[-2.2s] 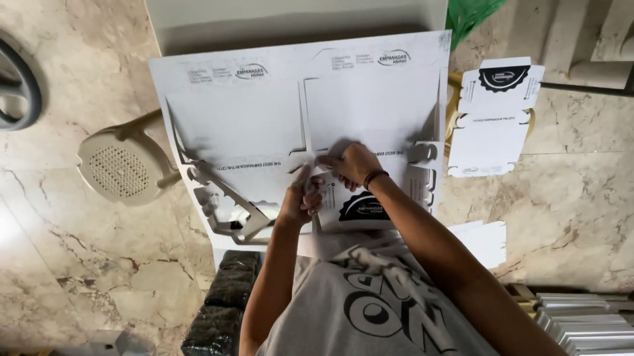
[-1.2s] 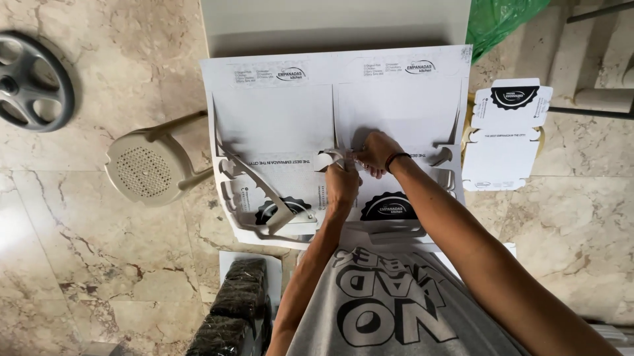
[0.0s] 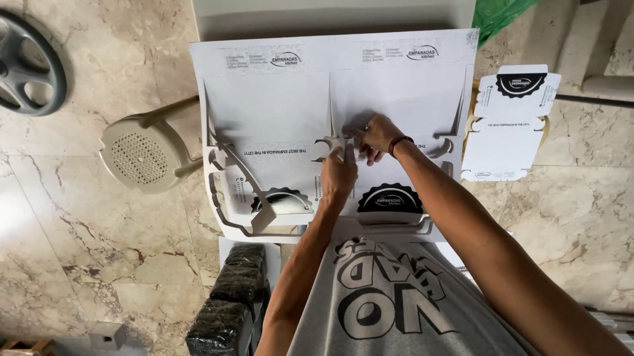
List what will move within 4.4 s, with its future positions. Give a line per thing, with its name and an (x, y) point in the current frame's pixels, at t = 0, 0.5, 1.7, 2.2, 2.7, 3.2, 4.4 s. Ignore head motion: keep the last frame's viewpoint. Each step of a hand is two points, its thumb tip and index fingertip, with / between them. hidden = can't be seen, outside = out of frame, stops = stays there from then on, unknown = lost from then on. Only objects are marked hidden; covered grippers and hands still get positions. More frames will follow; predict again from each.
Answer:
stack of white die-cut printed cardboard sheets: (332, 133) (334, 135) (341, 140) (335, 152) (339, 147) (339, 147) (381, 209)
left hand: (352, 145)/(354, 155) (348, 148)/(358, 162) (342, 214)/(341, 199) (274, 249)/(272, 236) (288, 212)/(288, 193) (356, 203)/(373, 186) (372, 257)/(367, 251)
right hand: (348, 132)/(358, 151) (343, 134)/(357, 154) (355, 157)/(369, 159) (336, 217)/(348, 215) (381, 231)/(382, 228) (357, 227)/(350, 223) (443, 238)/(437, 231)

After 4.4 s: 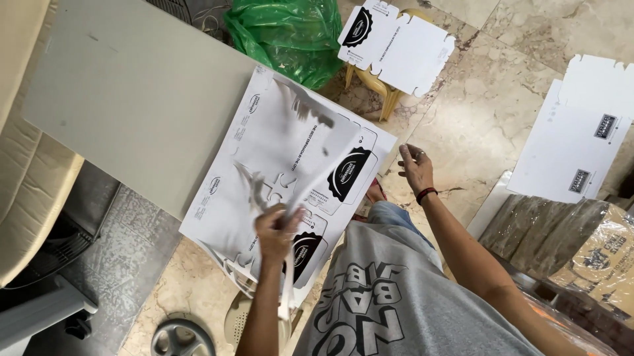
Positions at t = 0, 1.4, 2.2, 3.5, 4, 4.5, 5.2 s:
stack of white die-cut printed cardboard sheets: (287, 183) (266, 190) (291, 192) (310, 138) (285, 188) (293, 202) (283, 189)
left hand: (309, 211)/(301, 211) (192, 271)/(184, 268) (246, 162)/(222, 154) (227, 251)/(228, 228) (323, 267)/(320, 267) (309, 298)/(314, 292) (313, 267)/(286, 287)
right hand: (398, 144)/(405, 146) (315, 122)/(317, 102) (402, 192)/(384, 198) (447, 142)/(440, 140) (195, 166)/(198, 141) (363, 122)/(384, 111) (387, 146)/(389, 143)

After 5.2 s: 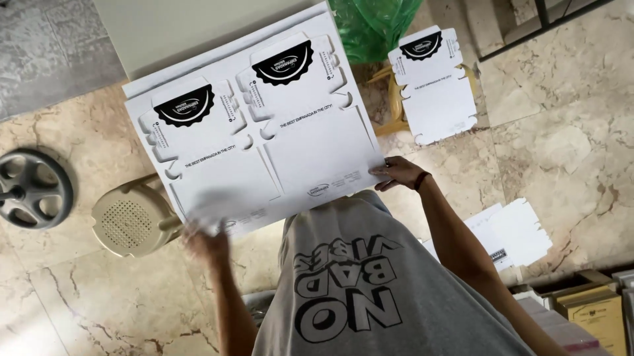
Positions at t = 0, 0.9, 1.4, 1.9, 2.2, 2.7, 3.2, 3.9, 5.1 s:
left hand: (234, 216)/(196, 215) (353, 161)/(339, 129) (350, 169)/(338, 132) (345, 171)/(341, 132) (345, 171)/(348, 132) (368, 166)/(351, 127) (357, 168)/(356, 126) (341, 172)/(347, 130) (319, 197)/(324, 175)
right hand: (371, 170)/(373, 167) (375, 167)/(383, 159) (371, 167)/(381, 163) (373, 181)/(380, 177) (360, 180)/(368, 188) (382, 161)/(372, 178) (366, 161)/(369, 181) (360, 168)/(374, 180) (312, 193)/(313, 211)

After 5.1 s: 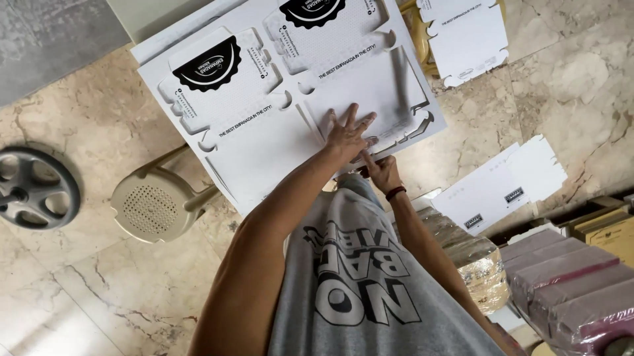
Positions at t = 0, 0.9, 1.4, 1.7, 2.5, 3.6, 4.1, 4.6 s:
left hand: (371, 153)/(372, 129) (341, 141)/(374, 117) (337, 134)/(374, 113) (344, 130)/(378, 112) (342, 123)/(373, 117) (365, 125)/(380, 102) (394, 138)/(393, 109) (421, 137)/(408, 133)
right hand: (361, 151)/(362, 171) (335, 167)/(343, 184) (341, 168)/(345, 179) (346, 157)/(343, 167) (342, 153)/(335, 153) (341, 167)/(339, 164) (411, 143)/(400, 146) (453, 119)/(430, 124)

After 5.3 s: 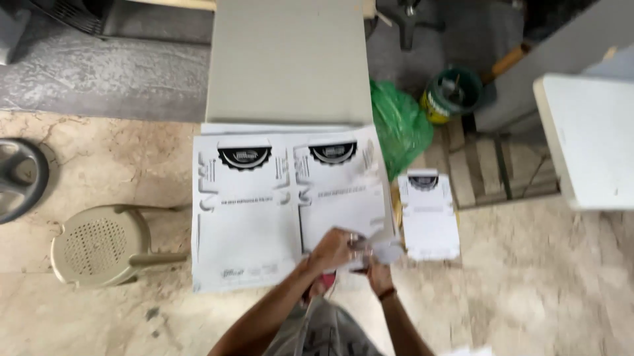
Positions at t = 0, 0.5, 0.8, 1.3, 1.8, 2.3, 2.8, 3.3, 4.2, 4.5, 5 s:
stack of white die-cut printed cardboard sheets: (292, 203) (295, 187) (299, 180) (308, 182) (302, 184) (299, 183) (294, 184) (299, 178) stops
bunch of white box blanks with black logo: (342, 203) (355, 197) (359, 196) (381, 210) (387, 218) (383, 217) (477, 273) (468, 228) (432, 195) (436, 194) (429, 202)
left hand: (369, 252)/(367, 241) (373, 241)/(362, 237) (381, 238)/(368, 235) (382, 230)/(377, 226) (350, 233)/(348, 227) (372, 237)/(365, 234) (394, 261)/(386, 245) (463, 214)/(434, 200) (413, 179)/(397, 175) (418, 173)/(399, 169) (415, 168)/(413, 162)
right hand: (372, 248)/(367, 240) (382, 233)/(384, 235) (392, 251)/(395, 237) (424, 236)/(421, 232) (436, 237)/(433, 231) (439, 240)/(434, 235) (541, 308)/(532, 301) (511, 254)/(508, 252) (450, 182)/(454, 182) (460, 175)/(467, 178) (436, 235)/(428, 243)

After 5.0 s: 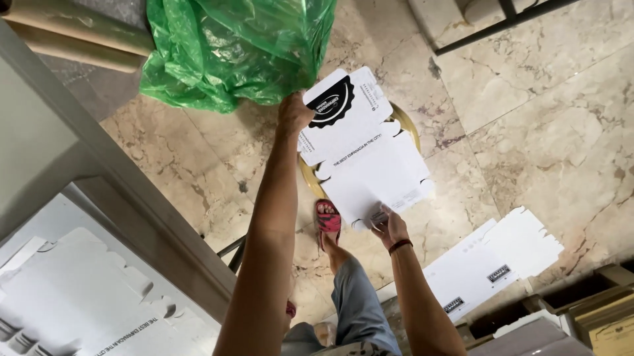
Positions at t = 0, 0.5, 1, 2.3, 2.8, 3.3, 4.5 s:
stack of white die-cut printed cardboard sheets: (40, 331) (40, 331) (40, 331) (103, 350) (105, 335) (100, 347) (110, 332)
bunch of white box blanks with black logo: (359, 148) (371, 153) stops
left hand: (312, 107)/(307, 93) (370, 284)/(364, 245) outside outside (54, 223)/(63, 212) (49, 242)/(49, 223) outside
right hand: (382, 201)/(380, 205) (381, 327)/(384, 333) outside outside outside outside outside

